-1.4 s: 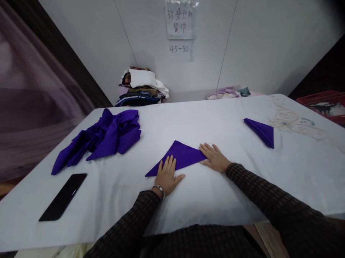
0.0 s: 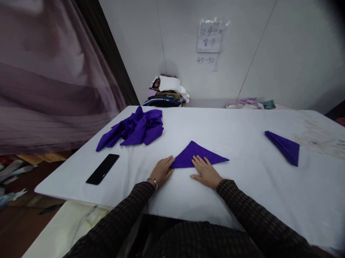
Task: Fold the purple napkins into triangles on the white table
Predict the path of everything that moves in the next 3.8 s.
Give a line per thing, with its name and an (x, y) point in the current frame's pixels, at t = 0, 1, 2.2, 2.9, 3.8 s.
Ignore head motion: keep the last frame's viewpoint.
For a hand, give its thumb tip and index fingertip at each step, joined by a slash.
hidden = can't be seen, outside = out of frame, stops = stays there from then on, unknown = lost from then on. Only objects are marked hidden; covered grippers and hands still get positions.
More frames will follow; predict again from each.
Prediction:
purple cloth napkin: (195, 155) (201, 164) stops
left hand: (171, 169)/(175, 159) (205, 186)/(205, 186) (191, 160)/(191, 158) (190, 161)/(190, 156) (181, 163)/(182, 158)
right hand: (191, 177)/(191, 160) (200, 192)/(194, 186) (209, 152)/(210, 153) (210, 151)/(211, 152) (210, 151)/(213, 151)

